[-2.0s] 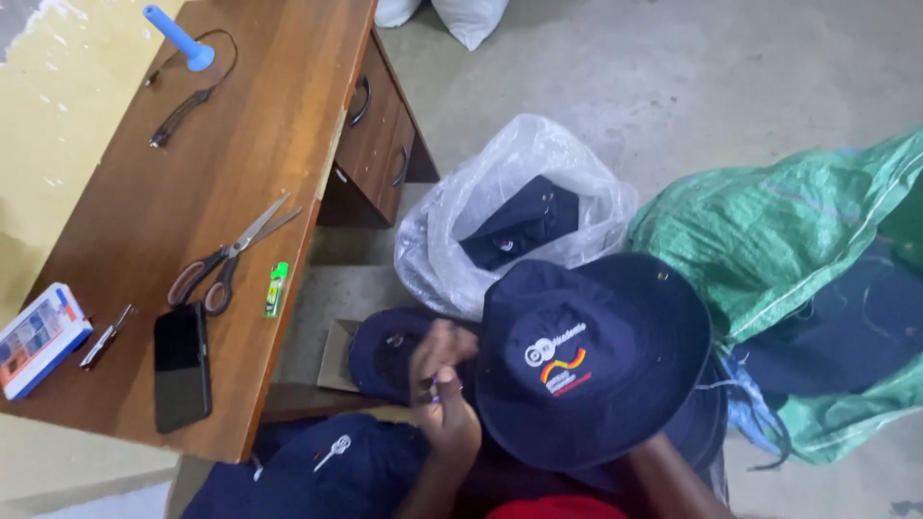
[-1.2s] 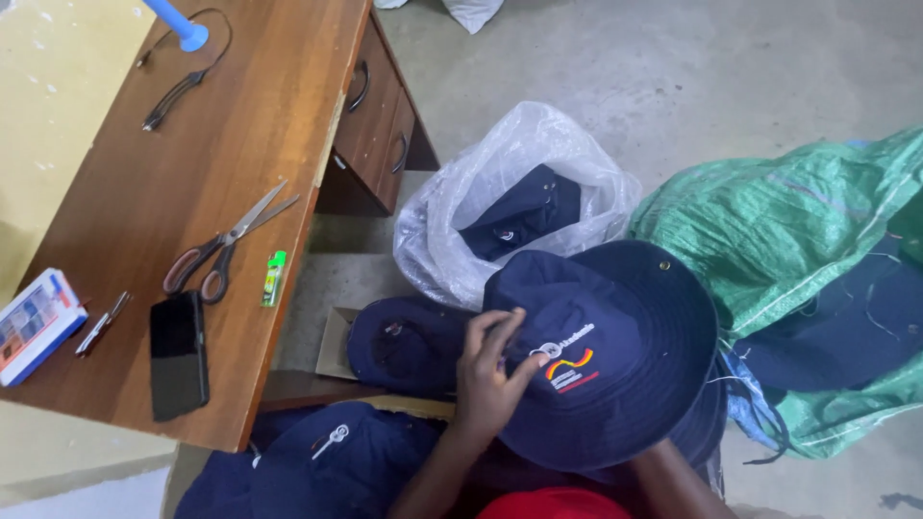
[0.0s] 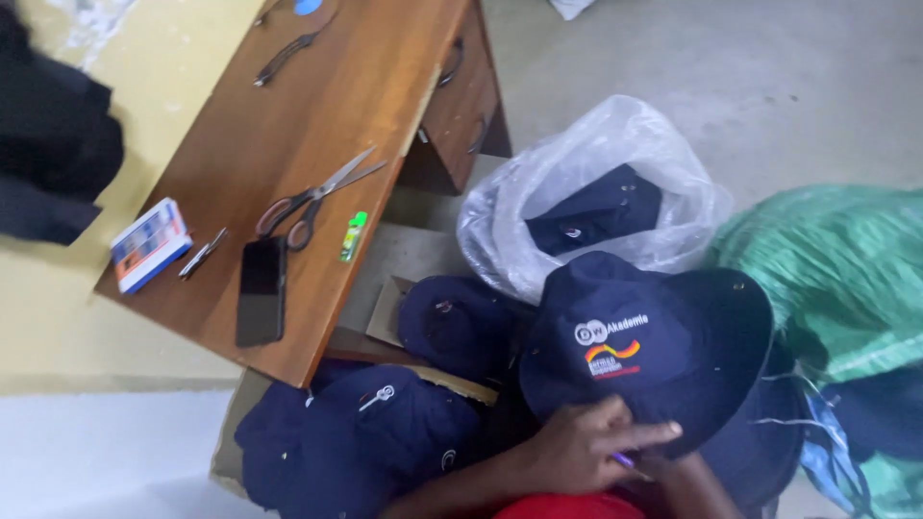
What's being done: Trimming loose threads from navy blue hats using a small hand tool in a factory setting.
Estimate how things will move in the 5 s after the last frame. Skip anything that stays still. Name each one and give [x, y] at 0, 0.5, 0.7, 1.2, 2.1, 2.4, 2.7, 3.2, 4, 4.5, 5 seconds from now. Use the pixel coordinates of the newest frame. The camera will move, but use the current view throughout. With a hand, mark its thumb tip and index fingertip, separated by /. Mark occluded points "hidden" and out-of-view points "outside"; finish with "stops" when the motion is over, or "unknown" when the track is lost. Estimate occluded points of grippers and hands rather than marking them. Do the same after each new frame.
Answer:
navy bucket hat with embroidered logos: [640, 356] [481, 292] [466, 333] stops
navy bucket hat with embroidered logos: [750, 425] [750, 425] [750, 425] [683, 384] [717, 389] [746, 378] [758, 385] [757, 387] [775, 395] [777, 409] [752, 414]
small purple thread snips: [629, 464] [406, 315] [464, 334] [661, 397] [620, 367] [652, 401] [658, 404] [644, 400] [681, 421] [680, 423] [658, 412]
left hand: [628, 474]/[654, 411] [413, 326]/[414, 316] [404, 342]/[405, 343] [654, 395]/[648, 366] [648, 365]/[638, 323] [659, 416]/[662, 369] [660, 417]/[672, 386] [655, 412]/[673, 390] [674, 413]/[690, 406] [670, 421]/[688, 408] [669, 426]/[686, 404]
right hand: [629, 367]/[615, 390] [658, 360]/[624, 355] [692, 363]/[661, 357] [745, 388]/[739, 378] [686, 427]/[689, 381] [700, 415]/[691, 381] [712, 415]/[708, 372] [699, 420]/[703, 380] [708, 430]/[711, 394] [711, 433]/[710, 399] [710, 427]/[713, 380]

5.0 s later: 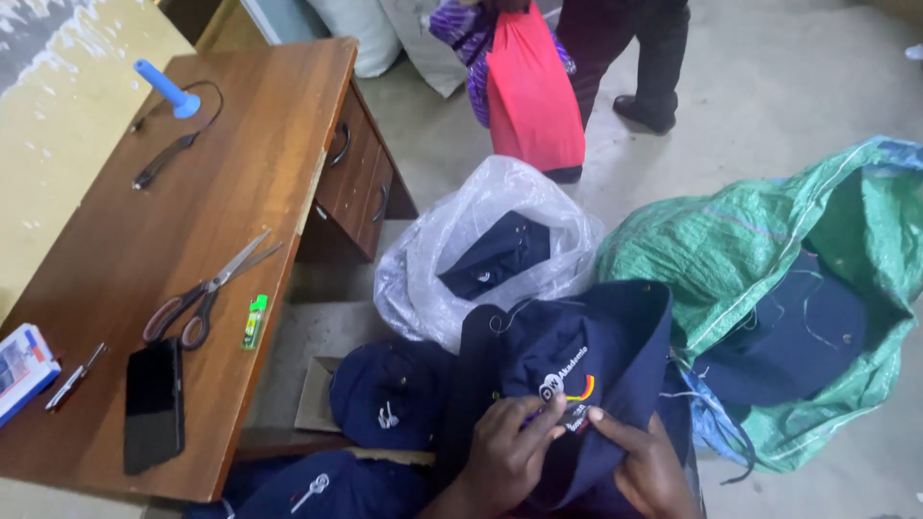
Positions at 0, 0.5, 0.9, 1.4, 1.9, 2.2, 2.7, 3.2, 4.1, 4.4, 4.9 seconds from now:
left hand: [557, 425]/[561, 400] [561, 422]/[565, 402] [551, 429]/[554, 399] [550, 425]/[551, 394] [556, 426]/[551, 397] [552, 424]/[546, 397] [551, 420]/[551, 397] [546, 422]/[543, 394] stops
right hand: [591, 416]/[588, 376] [592, 421]/[587, 380] [604, 414]/[587, 384] [614, 429]/[609, 402] [603, 413]/[597, 383] [612, 404]/[594, 378] [599, 440]/[603, 407] [619, 416]/[606, 398] [615, 414]/[602, 394] [617, 421]/[603, 403] [606, 415]/[607, 386]

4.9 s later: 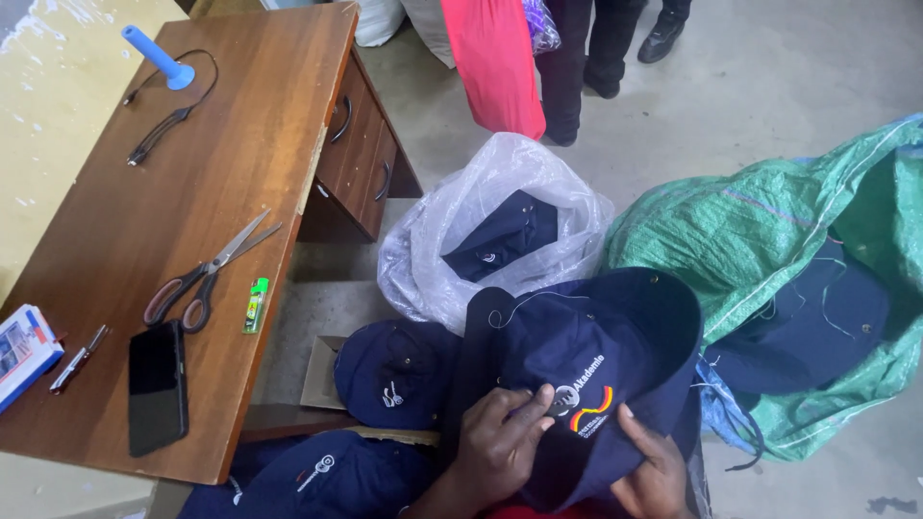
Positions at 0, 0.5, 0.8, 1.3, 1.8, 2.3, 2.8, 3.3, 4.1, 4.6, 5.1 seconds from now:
small purple thread snips: [549, 409] [553, 410] [550, 408] [550, 408] [532, 402] [534, 395] [531, 393] [531, 392] [531, 392] [535, 401] [541, 402]
left hand: [549, 415]/[551, 392] [549, 418]/[552, 388] [547, 413]/[547, 387] [547, 408]/[549, 389] [549, 409]/[558, 388] [535, 405]/[561, 391] [535, 398]/[558, 390] [545, 397]/[558, 383] [543, 395]/[561, 384] [546, 410]/[557, 390] [552, 412]/[564, 395]
right hand: [615, 405]/[616, 376] [620, 409]/[606, 389] [622, 409]/[609, 384] [616, 432]/[614, 410] [626, 402]/[602, 370] [621, 402]/[603, 369] [614, 409]/[596, 374] [613, 411]/[596, 375] [618, 412]/[603, 383] [633, 389]/[615, 368] [625, 396]/[600, 375]

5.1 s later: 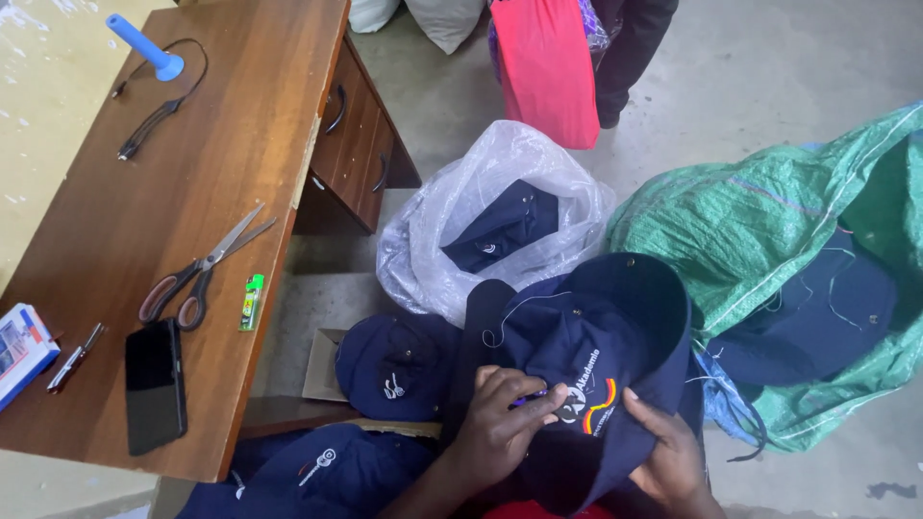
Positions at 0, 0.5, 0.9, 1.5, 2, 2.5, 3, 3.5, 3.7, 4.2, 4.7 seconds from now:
navy bucket hat with embroidered logos: [594, 375] [594, 377] [586, 376] [580, 376] [581, 375] [582, 378] [580, 375] [581, 376] [580, 374] [581, 378] [575, 382]
small purple thread snips: [539, 399] [541, 399] [538, 396] [540, 395] [543, 392] [533, 396] [536, 397] [532, 392] [535, 395] [535, 397] [509, 380]
left hand: [552, 409]/[563, 393] [552, 408]/[562, 392] [547, 407]/[564, 397] [543, 403]/[563, 397] [543, 396]/[566, 396] [534, 404]/[557, 395] [534, 407]/[562, 403] [532, 399]/[556, 396] [536, 399]/[561, 395] [539, 396]/[563, 392] [535, 391]/[538, 366]
right hand: [626, 392]/[601, 369] [603, 401]/[605, 362] [590, 399]/[597, 364] [580, 405]/[584, 367] [585, 399]/[588, 363] [592, 396]/[585, 361] [588, 393]/[586, 360] [588, 392]/[586, 363] [587, 391]/[583, 362] [587, 392]/[583, 361] [601, 426]/[601, 383]

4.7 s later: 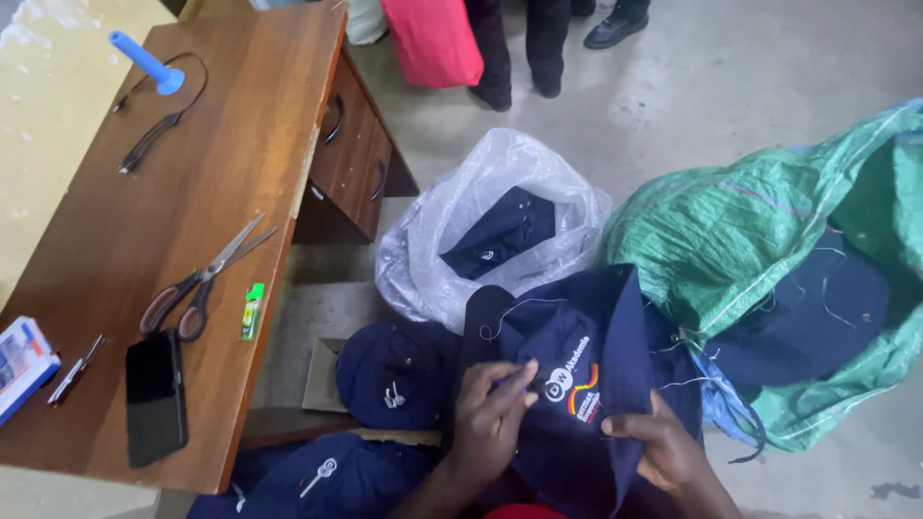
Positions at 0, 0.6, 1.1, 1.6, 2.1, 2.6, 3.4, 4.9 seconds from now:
navy bucket hat with embroidered logos: [574, 383] [562, 368] [558, 367] [561, 367] [563, 369] [561, 375] [562, 376] [581, 372]
small purple thread snips: [508, 382] [527, 399] [534, 403] [537, 401] [540, 402] [529, 410] hidden hidden
left hand: [533, 392]/[536, 368] [547, 406]/[549, 379] [548, 408]/[545, 380] [543, 401]/[548, 380] [543, 405]/[547, 384] [544, 410]/[549, 389] [532, 406]/[549, 371] [495, 351]/[498, 350]
right hand: [600, 427]/[599, 384] [575, 396]/[567, 364] [572, 400]/[568, 380] [573, 399]/[567, 378] [570, 401]/[568, 381] [577, 401]/[567, 376] [586, 427]/[581, 400] [593, 397]/[581, 383]

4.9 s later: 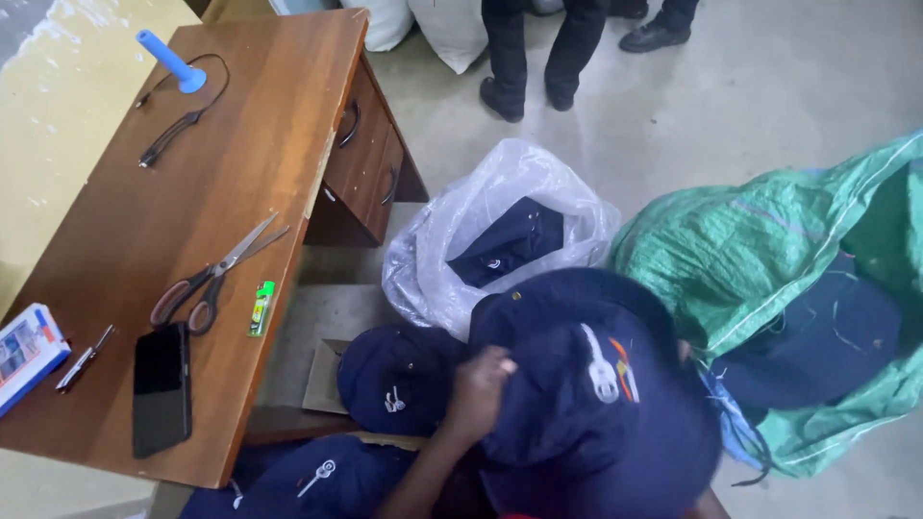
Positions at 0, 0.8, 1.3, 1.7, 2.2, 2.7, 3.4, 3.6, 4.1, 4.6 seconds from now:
small purple thread snips: hidden [483, 372] [542, 418] [560, 418] [550, 410] [547, 408] [556, 411] [551, 407] [560, 414] [560, 411]
left hand: [509, 365]/[513, 364] [490, 356]/[492, 373] [539, 412]/[532, 370] [563, 429]/[577, 392] [565, 429]/[581, 403] [565, 428]/[579, 403] [560, 416]/[581, 406] stops
right hand: [605, 414]/[593, 400] [619, 415]/[620, 380] [598, 409]/[600, 370] [596, 409]/[590, 385] stops

